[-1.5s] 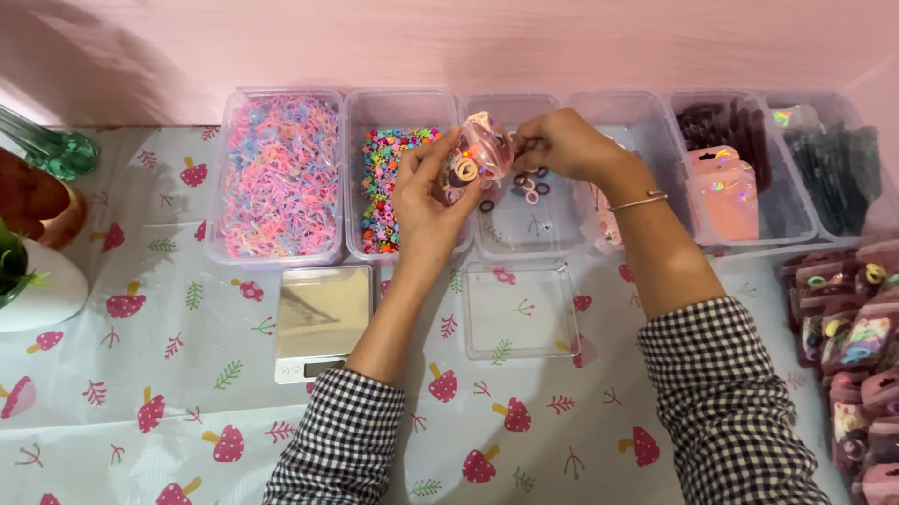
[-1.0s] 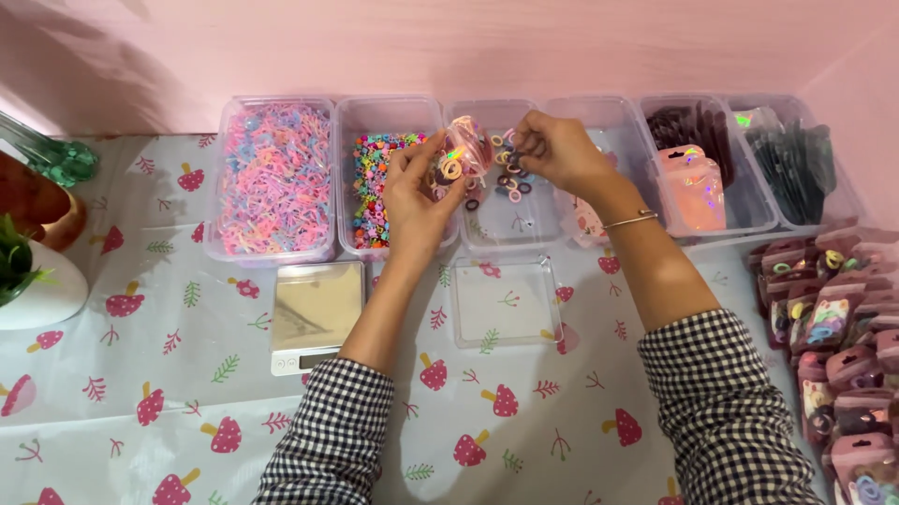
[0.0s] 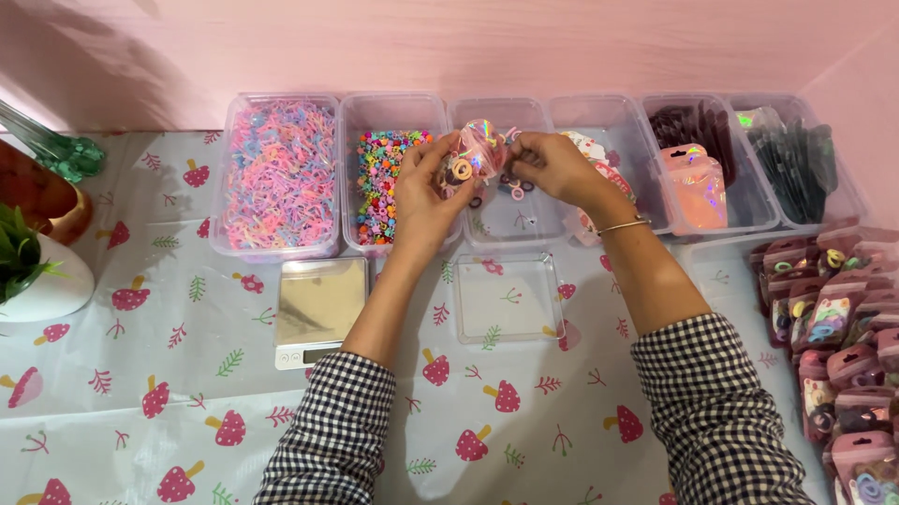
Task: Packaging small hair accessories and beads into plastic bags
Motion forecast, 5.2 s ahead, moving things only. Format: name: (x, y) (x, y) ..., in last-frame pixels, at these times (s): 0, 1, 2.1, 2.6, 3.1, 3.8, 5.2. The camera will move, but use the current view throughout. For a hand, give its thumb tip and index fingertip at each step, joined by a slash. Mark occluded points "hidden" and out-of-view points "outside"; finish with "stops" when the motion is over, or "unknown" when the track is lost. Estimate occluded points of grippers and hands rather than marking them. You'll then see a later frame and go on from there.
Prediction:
pink pouch with yellow and black hair ties: (472, 159) (470, 159) (528, 239) (523, 364) (511, 420) (507, 415) (503, 402)
left hand: (477, 181)/(456, 133) (476, 182)/(456, 132) (558, 280)/(524, 198) (540, 416)/(493, 310) (532, 468)/(491, 357) (503, 411)/(490, 365) (495, 398)/(488, 361)
right hand: (510, 172)/(505, 163) (484, 221)/(481, 211) (533, 231)/(544, 194) (539, 335)/(551, 318) (535, 404)/(517, 401) (513, 415)/(507, 403) (519, 384)/(508, 380)

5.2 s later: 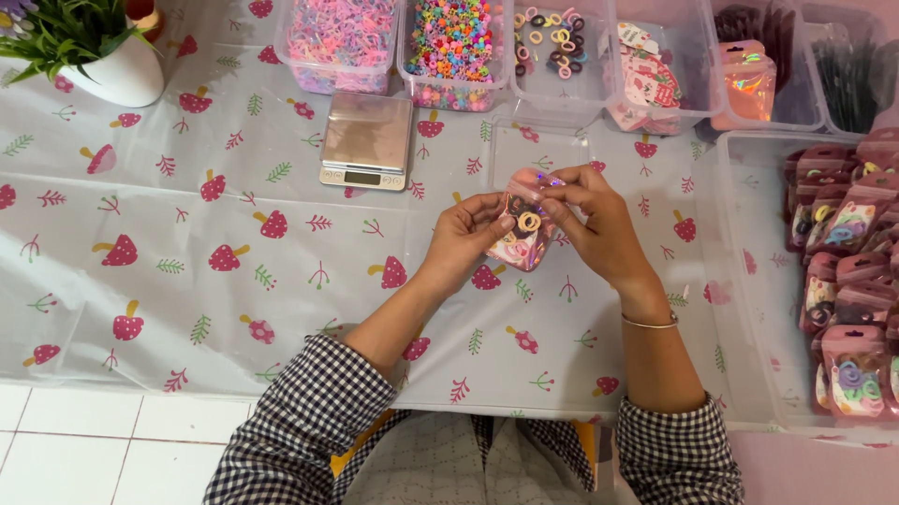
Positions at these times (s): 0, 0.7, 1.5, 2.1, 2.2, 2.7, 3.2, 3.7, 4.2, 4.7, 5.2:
pink pouch with yellow and black hair ties: (525, 224) (528, 218) (512, 233) (540, 230) (604, 233) outside (891, 386) (877, 381) (787, 362) (800, 360) (810, 369)
left hand: (519, 222)/(516, 196) (521, 226)/(517, 191) (513, 216)/(509, 206) (511, 222)/(509, 202) (504, 224)/(511, 210) (539, 232)/(544, 232) (584, 216)/(594, 214) (572, 217)/(583, 214) (572, 220)/(582, 217) stops
right hand: (545, 199)/(535, 198) (545, 199)/(543, 198) (519, 220)/(522, 206) (552, 220)/(555, 206) (609, 223)/(612, 212) outside (891, 370)/(892, 351) (889, 359)/outside (755, 388)/(791, 326) (780, 379)/(788, 321) (788, 381)/(801, 339)

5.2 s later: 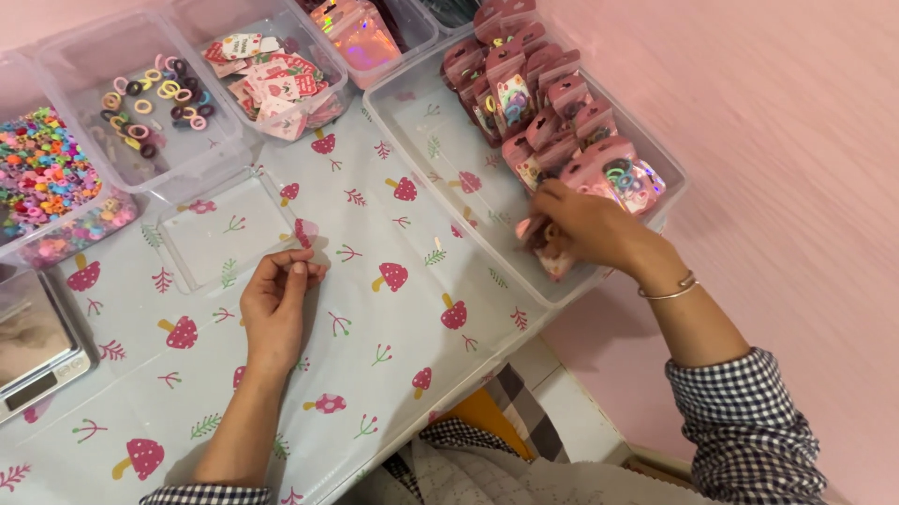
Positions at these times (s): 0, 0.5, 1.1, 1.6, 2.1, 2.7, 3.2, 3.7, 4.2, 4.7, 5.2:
pink pouch with yellow and black hair ties: (549, 245) (551, 112) (536, 150) (500, 197) (500, 197) (500, 197) (490, 202) (511, 202) (507, 206) (526, 196) (527, 188)
pink pouch with pink hair ties: (584, 185) (584, 185) (584, 185) (527, 260) (591, 205) (611, 192) (622, 189) stops
right hand: (553, 258)/(540, 218) (565, 78)/(549, 79) (555, 144)/(541, 114) (528, 267)/(499, 224) (598, 166)/(571, 167) (597, 155)/(585, 152) (509, 242)/(474, 183) (517, 195)/(499, 176) (503, 213)/(503, 197) (529, 206)/(534, 173) (542, 228)/(520, 179)

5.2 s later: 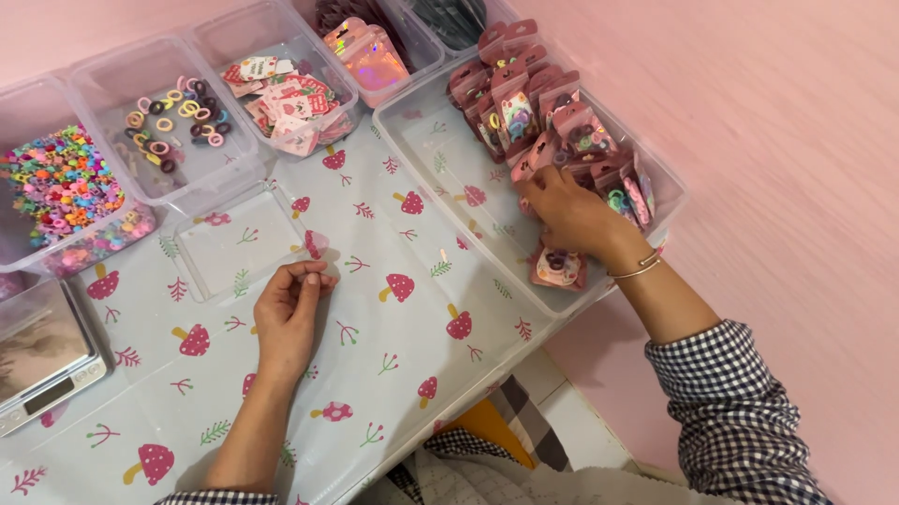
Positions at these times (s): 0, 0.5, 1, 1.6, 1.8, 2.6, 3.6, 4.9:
pink pouch with yellow and black hair ties: (531, 201) (535, 188) (533, 204) (533, 204) (533, 204) (511, 207) (532, 161) (547, 166)
pink pouch with yellow and purple hair ties: (558, 262) (558, 262) (550, 261) (606, 165) (650, 151) (643, 182) stops
right hand: (546, 240)/(525, 192) (536, 212)/(536, 191) (542, 290)/(527, 241) (619, 180)/(615, 173) (659, 161)/(647, 154) (522, 231)/(497, 198) (541, 190)/(532, 152) (604, 229)/(626, 181)

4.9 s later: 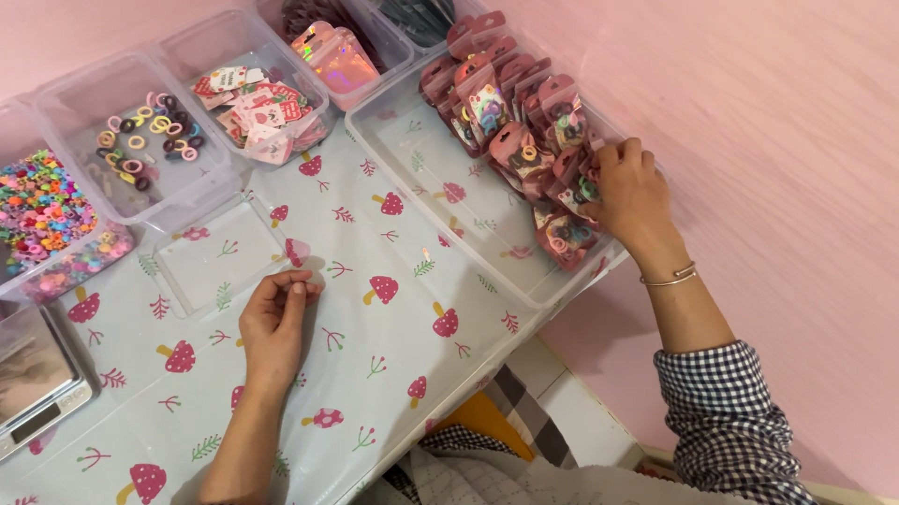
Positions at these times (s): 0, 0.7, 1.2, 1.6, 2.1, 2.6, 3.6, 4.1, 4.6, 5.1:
pink pouch with dark green hair ties: (565, 236) (552, 225) (592, 183) (551, 106) (513, 150) (525, 147) stops
right hand: (586, 217)/(604, 168) (558, 235)/(573, 229) (625, 189)/(635, 196) (550, 133)/(555, 136) (543, 166)/(552, 161) (541, 222)/(523, 180) (455, 149)/(437, 133) (461, 139)/(436, 114) (465, 167)/(445, 118) (510, 201)/(488, 154)

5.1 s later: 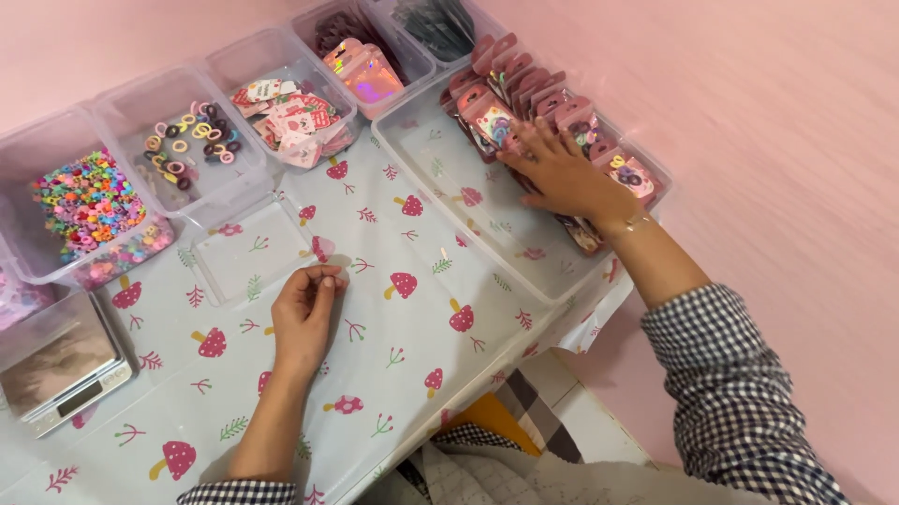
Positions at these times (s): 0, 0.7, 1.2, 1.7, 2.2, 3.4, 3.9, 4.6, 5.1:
pink pouch with dark green hair ties: (543, 148) (543, 148) (543, 148) hidden hidden (499, 191) (504, 174) (524, 148) hidden
right hand: (526, 205)/(506, 160) (529, 211)/(511, 157) (468, 143)/(455, 126) (504, 181)/(473, 144) (555, 219)/(521, 171) (515, 212)/(491, 183) (498, 215)/(486, 152) (526, 180)/(545, 143) (491, 183)/(471, 145)

